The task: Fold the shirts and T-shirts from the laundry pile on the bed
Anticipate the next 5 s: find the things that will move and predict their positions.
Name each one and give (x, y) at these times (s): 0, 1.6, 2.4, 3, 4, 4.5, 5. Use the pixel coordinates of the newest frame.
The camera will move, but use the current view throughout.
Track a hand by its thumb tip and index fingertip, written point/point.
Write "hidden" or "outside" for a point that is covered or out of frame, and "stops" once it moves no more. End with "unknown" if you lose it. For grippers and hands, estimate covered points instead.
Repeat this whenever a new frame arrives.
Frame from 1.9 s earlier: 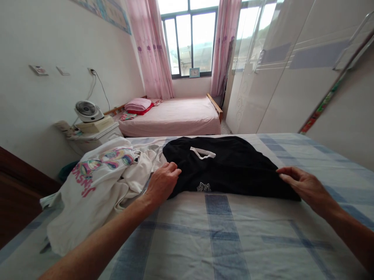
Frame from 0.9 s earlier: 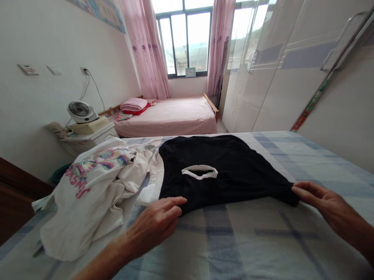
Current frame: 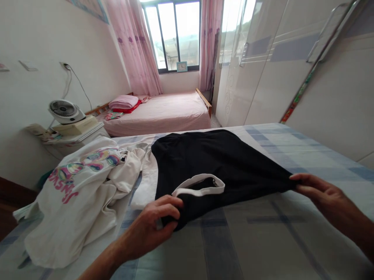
black polo shirt with white collar: (212, 170) (207, 181) (213, 176) (212, 175) stops
left hand: (174, 221)/(180, 224) (168, 188)/(167, 176) (162, 156)/(156, 148) stops

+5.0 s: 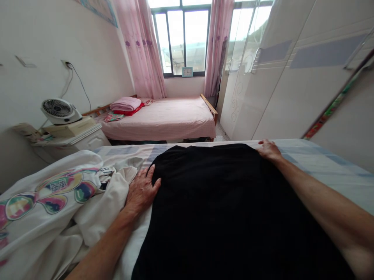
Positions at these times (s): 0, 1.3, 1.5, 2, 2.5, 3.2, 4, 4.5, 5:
black polo shirt with white collar: (225, 206) (232, 226) (237, 233) (231, 230) (238, 198) (232, 195) stops
left hand: (159, 178)/(154, 165) (170, 244)/(165, 213) (175, 260)/(176, 226) outside (179, 196)/(183, 201) (153, 210)/(155, 195) (172, 197)/(167, 195) (163, 211)/(158, 216) (190, 181)/(186, 171)
right hand: (257, 145)/(259, 142) outside outside/(362, 242) outside/(332, 254) unknown

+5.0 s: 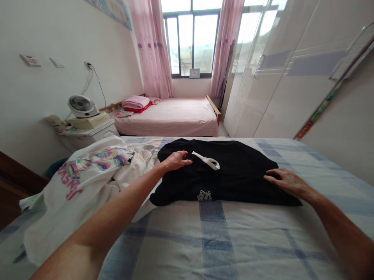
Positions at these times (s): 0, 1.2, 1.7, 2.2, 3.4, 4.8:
left hand: (191, 162)/(188, 156) (169, 185)/(162, 189) (160, 183)/(158, 185) (200, 180)/(205, 181) (201, 209)/(200, 188) (199, 205)/(197, 193)

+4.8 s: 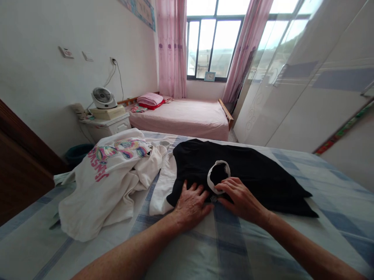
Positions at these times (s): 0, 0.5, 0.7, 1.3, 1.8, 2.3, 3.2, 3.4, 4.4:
black polo shirt with white collar: (234, 173) (239, 177) (236, 176) (235, 175) (233, 175) (237, 175) (223, 184) (223, 183) (234, 185)
left hand: (214, 206)/(212, 194) (204, 185)/(210, 173) (206, 188)/(211, 191) (197, 184)/(200, 179) (192, 178)/(195, 177) (212, 198)/(212, 182) (188, 142)/(182, 142) (192, 143)/(189, 143) (185, 153)/(186, 153)
right hand: (220, 196)/(216, 189) (225, 172)/(223, 168) (234, 177)/(232, 176) (239, 173)/(235, 175) (231, 171)/(229, 176) (225, 175)/(220, 166) (253, 149)/(250, 146) (250, 149)/(248, 148) (222, 157)/(221, 164)

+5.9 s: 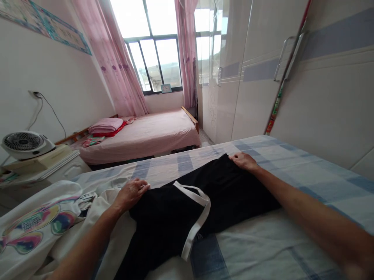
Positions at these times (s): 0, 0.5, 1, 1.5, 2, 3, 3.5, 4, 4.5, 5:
black polo shirt with white collar: (202, 206) (202, 204) (205, 205) (206, 202) (211, 199) (207, 201) (206, 205) (206, 200) (205, 201) (201, 201)
left hand: (149, 184)/(149, 188) (144, 186)/(142, 191) (145, 183)/(144, 187) (193, 187)/(190, 179) (213, 196)/(215, 199) (153, 212)/(153, 198) (121, 234)/(124, 230) (118, 235)/(119, 243) (139, 239)/(136, 233) (135, 233)/(137, 217)
right hand: (230, 156)/(232, 162) (231, 155)/(232, 156) (237, 167)/(232, 160) (235, 157)/(232, 156) (234, 156)/(234, 158) (183, 205)/(171, 200) (200, 202)/(193, 185) (198, 213)/(190, 198) unknown

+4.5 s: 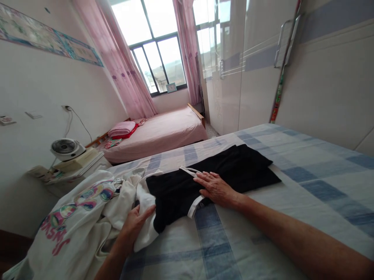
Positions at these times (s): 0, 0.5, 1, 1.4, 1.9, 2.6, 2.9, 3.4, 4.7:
black polo shirt with white collar: (207, 181) (204, 181) (235, 163) (238, 168) (239, 165) (204, 142) (186, 133) (193, 183) (192, 182)
left hand: (158, 206)/(155, 204) (154, 201)/(155, 193) (232, 134)/(232, 133) (201, 161)/(208, 154) (201, 165)/(211, 156) (176, 114)/(178, 112) (160, 137)/(168, 130) (164, 182)/(164, 184) (173, 184)/(171, 194)

